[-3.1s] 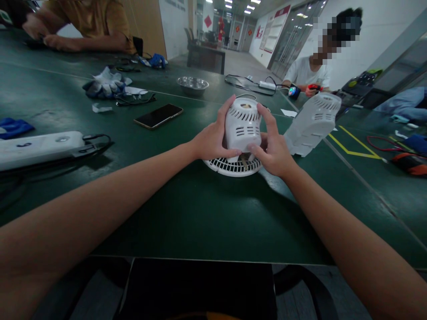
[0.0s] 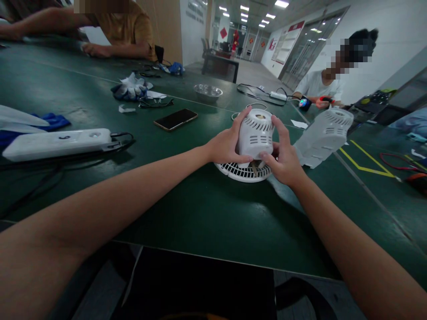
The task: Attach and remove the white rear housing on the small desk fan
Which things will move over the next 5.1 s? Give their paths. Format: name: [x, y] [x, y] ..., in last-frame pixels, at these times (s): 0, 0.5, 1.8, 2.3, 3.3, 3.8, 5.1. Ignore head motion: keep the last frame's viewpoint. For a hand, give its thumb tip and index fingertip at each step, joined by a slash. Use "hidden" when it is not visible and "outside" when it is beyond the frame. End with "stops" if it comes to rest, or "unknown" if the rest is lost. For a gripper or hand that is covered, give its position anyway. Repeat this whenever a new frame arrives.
white fan grille with motor: [244, 171] [244, 171] [244, 171] [244, 171] [244, 171] [244, 171] [243, 148]
white vented rear housing: [256, 136] [258, 134] [261, 135] [260, 133] [259, 129] [258, 130] [266, 128]
left hand: [251, 163]/[249, 105] [251, 161]/[251, 105] [250, 161]/[252, 105] [250, 159]/[252, 104] [250, 159]/[249, 102] [247, 148]/[247, 109] [221, 124]/[225, 123]
right hand: [260, 155]/[273, 119] [260, 153]/[273, 119] [260, 155]/[273, 119] [260, 155]/[274, 119] [262, 151]/[272, 121] [267, 147]/[274, 123] [261, 150]/[283, 124]

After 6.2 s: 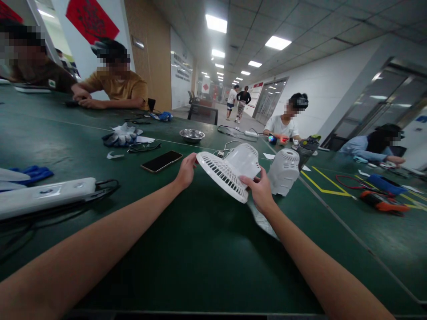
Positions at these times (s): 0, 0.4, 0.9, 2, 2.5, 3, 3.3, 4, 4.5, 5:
white vented rear housing: [243, 163] [241, 178] [254, 177] [258, 180] [258, 180] [257, 181] [261, 180] [266, 180] [275, 184] [275, 185]
white vented rear housing: [288, 162] [288, 162] [288, 162] [304, 146] [272, 150] [273, 150] [284, 150] [283, 154] [295, 157] [296, 156]
stack of white housings: [282, 176] [282, 176] [282, 176] [286, 156] [265, 164] [265, 165] [274, 166] [276, 168] [285, 172] [285, 174]
left hand: [196, 155]/[202, 163] [210, 163]/[208, 166] stops
right hand: [241, 177]/[251, 163] [242, 175]/[231, 178] [252, 180]/[259, 167] [279, 163]/[297, 160] [259, 168]/[275, 163] [259, 168]/[275, 162] [269, 167]/[287, 161] [272, 169]/[289, 162] [283, 170]/[302, 165] [285, 166]/[309, 160]

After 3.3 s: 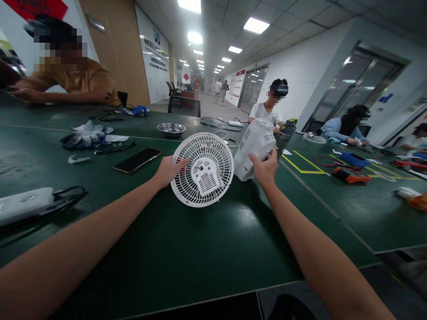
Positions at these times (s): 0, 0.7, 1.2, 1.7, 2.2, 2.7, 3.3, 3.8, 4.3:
white fan grille with motor: [202, 170] [203, 170] [203, 170] [204, 170] [205, 169] [205, 169] [206, 170] [216, 174] [210, 188]
white vented rear housing: [244, 168] [248, 167] [257, 170] [258, 171] hidden hidden hidden hidden hidden
white vented rear housing: [262, 136] [263, 140] [274, 142] [274, 141] [233, 156] [222, 161] [218, 159] stops
stack of white housings: [253, 152] [255, 154] [264, 157] [261, 159] stops
left hand: [189, 161]/[187, 163] [189, 160]/[187, 163] [189, 160]/[187, 163] [190, 159]/[187, 163] [190, 159]/[188, 162] [190, 159]/[188, 162] [189, 157]/[186, 160] [189, 150]/[188, 156] [179, 146]/[189, 165]
right hand: [251, 154]/[267, 147] [253, 156]/[270, 148] [264, 156]/[282, 149] [266, 151]/[287, 144] [230, 164]/[241, 153] [230, 170]/[237, 172] [224, 162]/[210, 171] unknown

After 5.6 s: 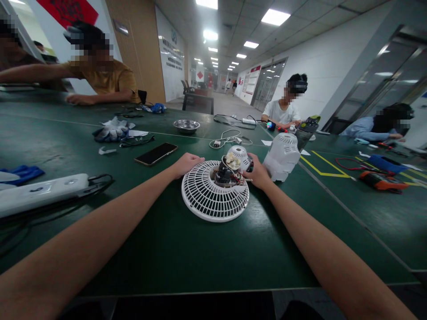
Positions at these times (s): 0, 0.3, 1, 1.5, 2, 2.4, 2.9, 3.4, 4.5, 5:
white vented rear housing: [240, 158] [248, 153] [227, 163] stops
right hand: [240, 171]/[247, 154] [259, 153]/[248, 156] [233, 178]/[239, 151] [230, 179]/[236, 154] stops

